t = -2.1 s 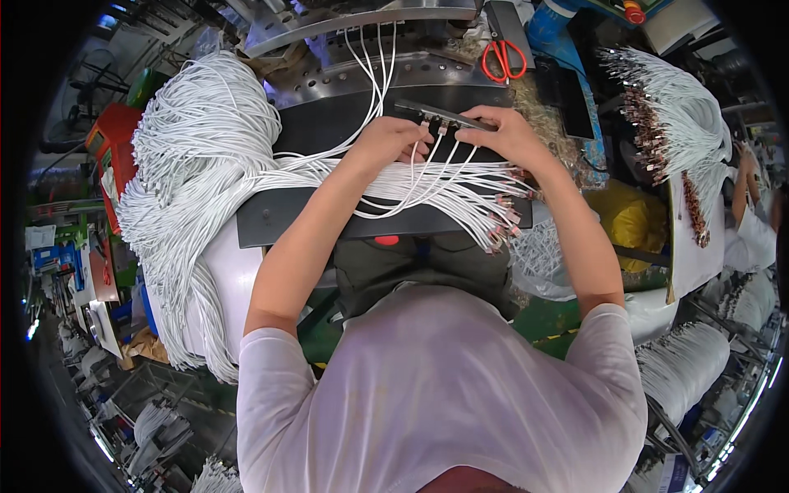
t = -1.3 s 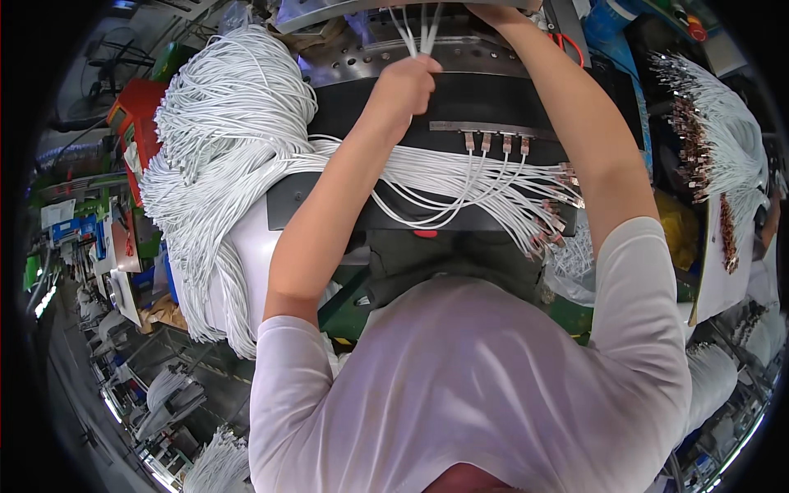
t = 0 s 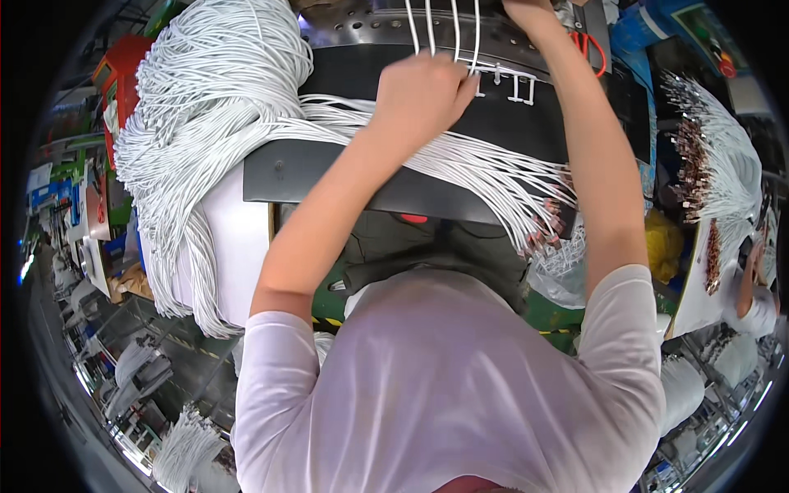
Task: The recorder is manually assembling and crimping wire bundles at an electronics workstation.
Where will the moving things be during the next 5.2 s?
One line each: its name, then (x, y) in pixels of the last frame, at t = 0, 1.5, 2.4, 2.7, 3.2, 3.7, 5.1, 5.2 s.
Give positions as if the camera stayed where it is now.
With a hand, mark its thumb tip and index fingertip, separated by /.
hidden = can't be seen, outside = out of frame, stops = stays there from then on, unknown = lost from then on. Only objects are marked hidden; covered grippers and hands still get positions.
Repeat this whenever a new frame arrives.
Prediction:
bundle of white cables with copper plugs: (487, 173) (487, 173) (487, 173) (487, 173) (487, 173) (462, 139) (467, 115) (457, 108)
left hand: (469, 80)/(452, 86) (399, 222)/(406, 230) (340, 194)/(355, 198) (333, 195)/(350, 201) (477, 213)/(484, 162) (337, 123)/(350, 107) (438, 121)/(424, 107) (426, 96)/(416, 89)
right hand: outside (641, 173)/(631, 164) (528, 230)/(526, 224) (520, 235)/(514, 228) (543, 144)/(535, 128) (587, 244)/(591, 245) (526, 115)/(504, 80) (522, 115)/(507, 82)

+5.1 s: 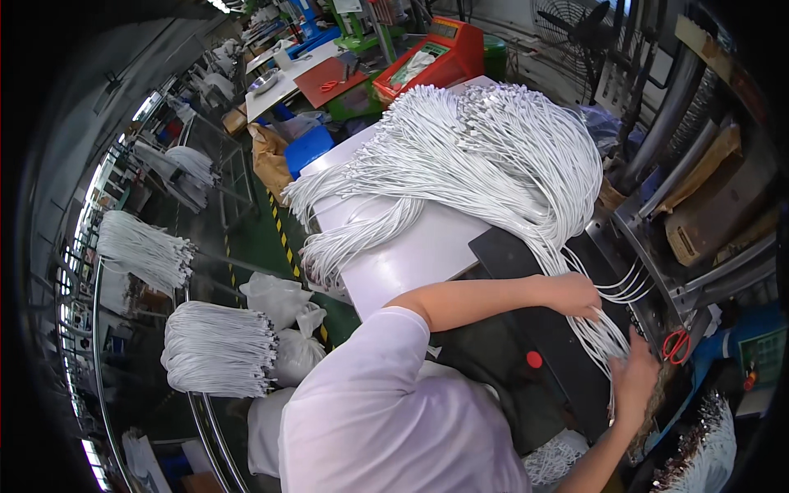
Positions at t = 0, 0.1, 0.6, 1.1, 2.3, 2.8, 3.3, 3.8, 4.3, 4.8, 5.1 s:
metal connector fixture bar: (632, 319) (632, 319) (632, 319) (632, 319) (632, 319) (640, 326) (639, 322) (639, 325) (637, 329) (639, 337) (636, 338)
set of four white cables: hidden hidden hidden hidden (590, 370) (629, 338) (626, 350) (623, 353) (625, 354) stops
bundle of white cables with copper plugs: (597, 333) (597, 325) (606, 337) (590, 338) (572, 367) stops
left hand: (591, 323)/(589, 309) (605, 307)/(599, 298) (599, 312)/(593, 305) (613, 316)/(604, 307) (588, 366)/(580, 375) (631, 317)/(629, 323) (618, 338)/(613, 342) (620, 340)/(616, 344) (622, 333)/(619, 336) (616, 339)/(611, 343) (621, 339)/(612, 344)
right hand: (630, 356)/(637, 330) (626, 355)/(635, 332) (633, 347)/(638, 327) (625, 354)/(632, 337) (596, 357)/(600, 342) (637, 351)/(647, 338) (634, 346)/(635, 334) (638, 344)/(635, 337) (626, 346)/(629, 342) (626, 352)/(627, 348) (620, 353)/(625, 347)

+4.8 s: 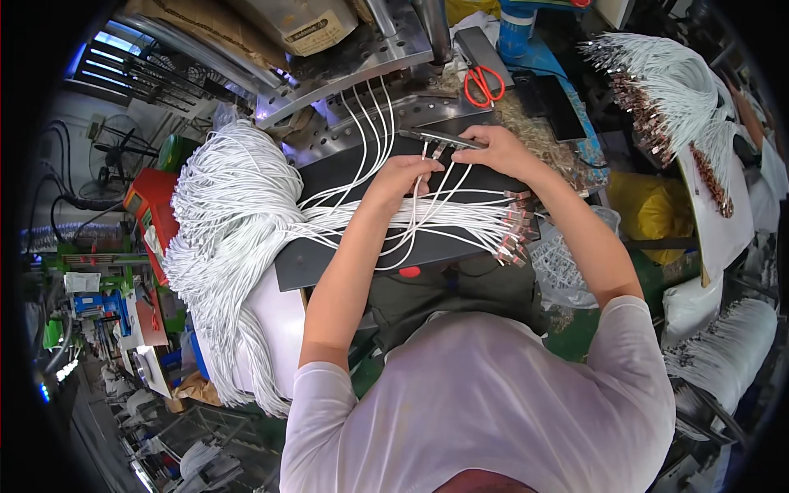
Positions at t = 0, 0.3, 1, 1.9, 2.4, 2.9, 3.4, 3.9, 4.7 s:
metal connector fixture bar: (444, 138) (443, 143) (437, 153) (425, 157) (425, 157) (369, 100) hidden hidden hidden
set of four white cables: (372, 121) (372, 121) (372, 121) (333, 104) hidden hidden hidden hidden hidden
set of four white cables: (434, 182) (436, 186) (432, 196) (423, 192) (429, 194) (378, 144) (377, 151) (381, 142) (371, 133)
left hand: (436, 165)/(439, 172) (437, 160)/(440, 171) (433, 169)/(422, 186) (333, 133)/(343, 133) (427, 234)/(426, 222) (408, 181)/(397, 186) (389, 109)/(382, 118) (368, 87)/(362, 86) (373, 192)/(382, 196)
right hand: (456, 158)/(459, 150) (457, 164)/(457, 151) (460, 170)/(460, 158) (383, 51)/(386, 41) (453, 129)/(451, 110) (411, 89)/(413, 79) (376, 48)/(383, 42) (374, 78)/(380, 66) (488, 103)/(486, 89)

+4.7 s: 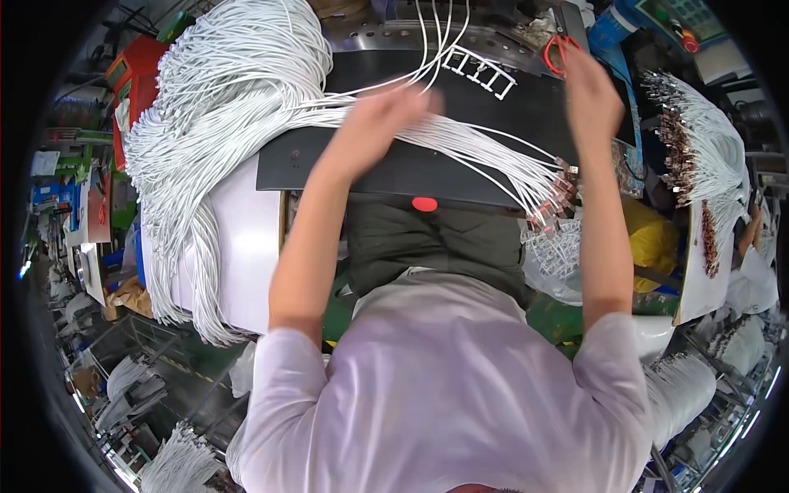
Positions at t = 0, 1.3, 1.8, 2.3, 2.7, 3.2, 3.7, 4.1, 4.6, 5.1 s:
white plastic runner frame: (478, 71) (478, 71) (478, 71) (512, 96) hidden hidden hidden hidden hidden hidden
set of four white cables: hidden hidden hidden hidden hidden hidden hidden (488, 136) (482, 158) (462, 103)
bundle of white cables with copper plugs: (481, 150) (481, 150) (481, 150) (481, 150) (486, 121) (522, 103) (518, 110) (584, 146) stops
left hand: (423, 100)/(424, 111) (342, 178)/(362, 186) (404, 220)/(407, 232) (446, 156)/(466, 124) (357, 88)/(357, 81) (426, 95)/(421, 91) (458, 92)/(452, 88) (479, 151)/(475, 166) (493, 123)/(500, 134) (481, 78)/(485, 89)
right hand: (570, 72)/(570, 59) (527, 190)/(522, 198) (471, 263)/(460, 265) (540, 94)/(536, 93) (589, 255)/(591, 254) (557, 100)/(554, 57) (500, 115)/(483, 94) (525, 127)/(513, 106) (496, 96)/(484, 87) (514, 80)/(509, 55)

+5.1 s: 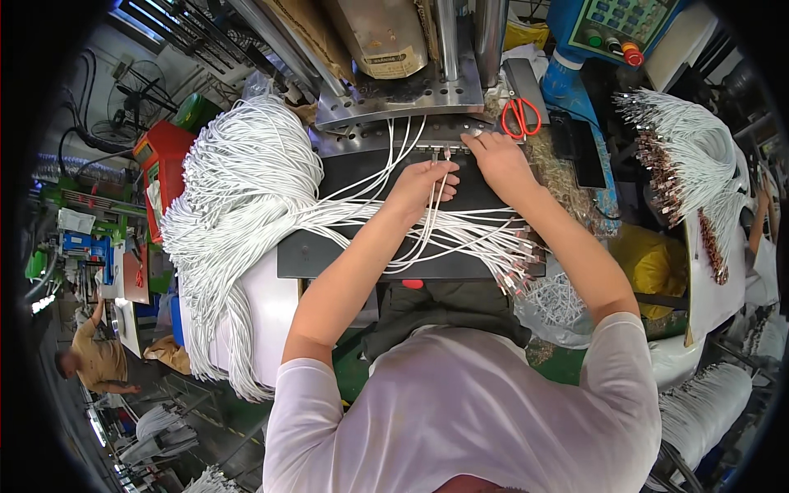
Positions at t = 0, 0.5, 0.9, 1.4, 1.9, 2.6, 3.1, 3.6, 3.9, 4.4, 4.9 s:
metal connector fixture bar: (449, 148) (460, 152) (463, 155) (465, 151) (462, 148) (456, 158) (456, 157) (459, 158) (456, 166) (459, 178) (459, 178)
set of four white cables: (403, 139) (403, 139) (403, 139) (403, 139) (403, 139) (403, 139) (403, 139) (403, 139) (403, 139) (406, 129) (404, 114)
set of four white cables: (436, 187) (448, 204) (448, 204) (448, 203) (441, 199) (450, 206) (449, 195) (453, 207) (452, 214) (456, 221) (456, 221)
left hand: (448, 162)/(455, 169) (468, 186)/(467, 193) (467, 187)/(467, 192) (456, 180)/(457, 187) (446, 167)/(454, 180) (456, 170)/(458, 182) (500, 222)/(491, 219) (437, 184)/(434, 192) (441, 185)/(436, 195) (399, 110)/(400, 118) (399, 120)/(410, 126)
right hand: (478, 156)/(469, 133) (480, 159)/(468, 156) (483, 155)/(467, 156) (479, 163)/(473, 158) (471, 167)/(474, 160) (469, 179)/(466, 170) (468, 176)/(469, 168) (470, 176)/(471, 165) (469, 187)/(470, 175) (456, 94)/(458, 80) (446, 63)/(449, 52)

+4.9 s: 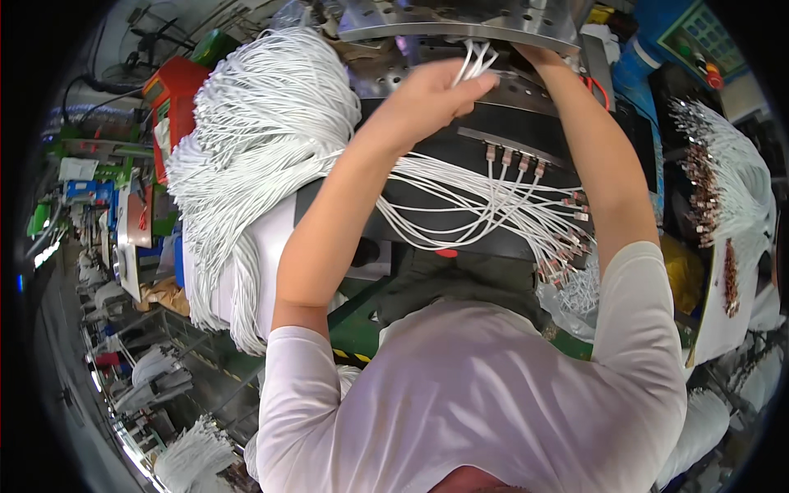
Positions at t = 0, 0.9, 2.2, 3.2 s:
set of four white cables: (507, 194) (504, 177) (451, 113) (458, 99)
left hand: (466, 70)/(474, 79) (513, 206)/(512, 196) (464, 46)/(459, 29) (457, 56)/(449, 42)
right hand: (505, 21)/(509, 11) (550, 158)/(546, 144) (462, 62)/(474, 37) (480, 60)/(489, 47)

